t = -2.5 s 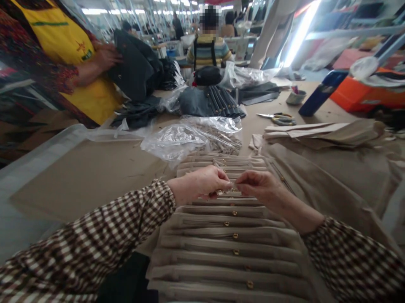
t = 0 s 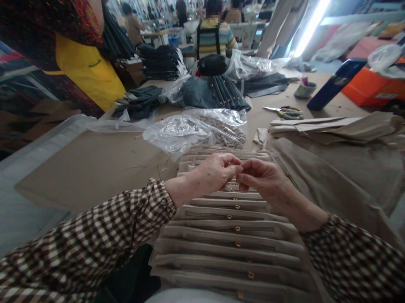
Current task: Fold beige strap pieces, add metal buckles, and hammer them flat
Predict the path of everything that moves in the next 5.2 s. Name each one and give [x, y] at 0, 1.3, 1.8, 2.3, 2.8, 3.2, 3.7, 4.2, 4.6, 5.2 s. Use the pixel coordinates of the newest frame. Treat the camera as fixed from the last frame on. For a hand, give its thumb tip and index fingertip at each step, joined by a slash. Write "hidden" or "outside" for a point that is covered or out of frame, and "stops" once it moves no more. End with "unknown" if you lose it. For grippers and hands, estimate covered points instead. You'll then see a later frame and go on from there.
small beige strap tab: hidden hidden hidden hidden hidden hidden [234, 183] [237, 185] [232, 212] [228, 211]
small beige strap tab: hidden hidden [229, 178] [241, 198] [236, 202] [234, 204] [228, 195] stops
small beige strap tab: [239, 169] [231, 195] hidden hidden hidden hidden hidden hidden [227, 186] [227, 186]
left hand: [242, 170]/[243, 172] [228, 193]/[222, 196] [238, 170]/[234, 179] [251, 201]/[235, 207] [239, 205]/[231, 209] [236, 204]/[227, 209] [240, 185]/[231, 195] [246, 181]/[239, 196] [233, 214]/[223, 220] [227, 213]/[219, 219]
right hand: [235, 177]/[237, 175] [241, 194]/[243, 201] [227, 190]/[227, 188] [245, 204]/[249, 205] [245, 206]/[241, 209] [246, 205]/[237, 208] [241, 198]/[239, 202] unknown

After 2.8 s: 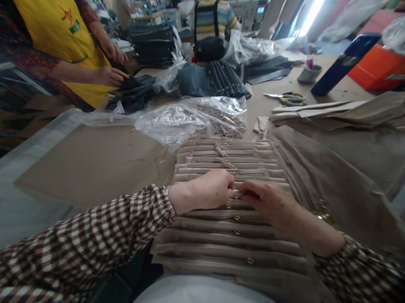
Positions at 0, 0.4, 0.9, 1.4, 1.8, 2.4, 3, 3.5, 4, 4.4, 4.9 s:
small beige strap tab: hidden hidden hidden hidden hidden hidden [227, 180] [220, 192] [238, 214] [235, 209] [234, 209]
small beige strap tab: hidden hidden [232, 172] [235, 174] [231, 201] [227, 200] hidden hidden hidden hidden hidden
small beige strap tab: [235, 192] [233, 194] [227, 185] stops
left hand: [238, 194]/[229, 198] [235, 194]/[226, 199] [239, 174]/[230, 185] [244, 169]/[238, 185] [232, 204]/[221, 209] [226, 202]/[218, 209] [235, 177]/[225, 187] [232, 159]/[224, 168] [236, 214]/[228, 223] [236, 212]/[227, 221] [234, 206]/[223, 214]
right hand: [244, 195]/[240, 199] [245, 194]/[236, 197] [240, 188]/[238, 191] unknown

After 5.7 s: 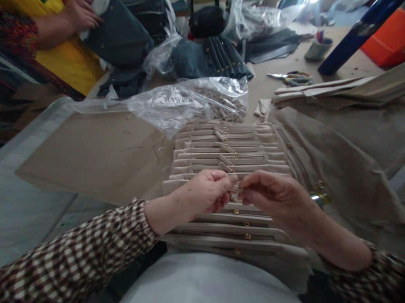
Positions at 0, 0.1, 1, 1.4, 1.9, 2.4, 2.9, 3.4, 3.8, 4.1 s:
small beige strap tab: hidden hidden hidden hidden [234, 198] [249, 184] [250, 198] [248, 218] [245, 216] [245, 214]
small beige strap tab: [237, 185] [243, 204] [236, 204] [233, 202] [231, 206] [228, 214] hidden hidden hidden hidden
left hand: [243, 174]/[233, 193] [247, 202]/[231, 211] [240, 209]/[230, 215] [232, 206]/[226, 212] [241, 161]/[233, 189] [253, 175]/[240, 178] [253, 201]/[244, 200] [249, 222]/[241, 231] [241, 220]/[233, 223] [239, 219]/[234, 224]
right hand: [242, 194]/[239, 195] [247, 205]/[248, 209] [248, 209]/[239, 211] [245, 208]/[242, 212] [235, 204]/[232, 201] [254, 185]/[257, 187] [257, 201]/[246, 198] [253, 223]/[251, 229] [257, 222]/[254, 227] [255, 221]/[252, 225]

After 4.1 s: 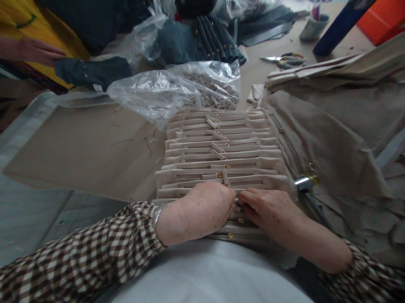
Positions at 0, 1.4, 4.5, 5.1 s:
left hand: [231, 204]/[227, 208] [242, 215]/[234, 223] [132, 115]/[138, 118] [120, 104]/[118, 106]
right hand: [247, 205]/[245, 209] [250, 217]/[243, 222] unknown

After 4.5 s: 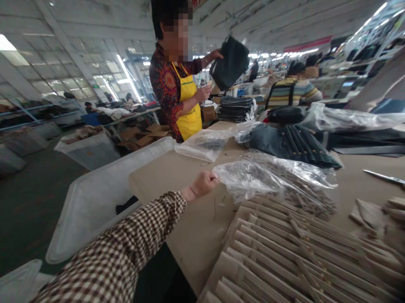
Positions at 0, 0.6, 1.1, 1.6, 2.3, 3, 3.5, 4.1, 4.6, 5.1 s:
mallet with black and yellow head: hidden hidden hidden hidden hidden hidden hidden outside [373, 277] outside
small beige strap tab: hidden [207, 164] hidden hidden outside outside outside hidden hidden hidden
left hand: [218, 180]/[220, 183] [210, 165]/[208, 166] unknown

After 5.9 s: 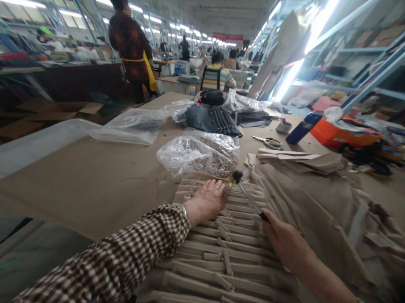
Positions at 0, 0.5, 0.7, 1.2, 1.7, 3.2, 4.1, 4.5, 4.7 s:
mallet with black and yellow head: [247, 195] [250, 192] [249, 197] [245, 190] [257, 192] [254, 217] [253, 223] [248, 227] [277, 224]
left hand: [224, 199]/[224, 188] [226, 188]/[224, 177] [225, 195]/[223, 181] [218, 195]/[220, 182] [220, 196]/[220, 183] [230, 214]/[228, 196] [223, 216]/[225, 200] stops
right hand: [267, 221]/[259, 212] [267, 220]/[259, 211] [264, 220]/[257, 212] [262, 212]/[256, 207] [270, 222]/[264, 212] [272, 247]/[265, 238] [273, 253]/[268, 250] [272, 260]/[267, 258] [282, 266]/[277, 258]

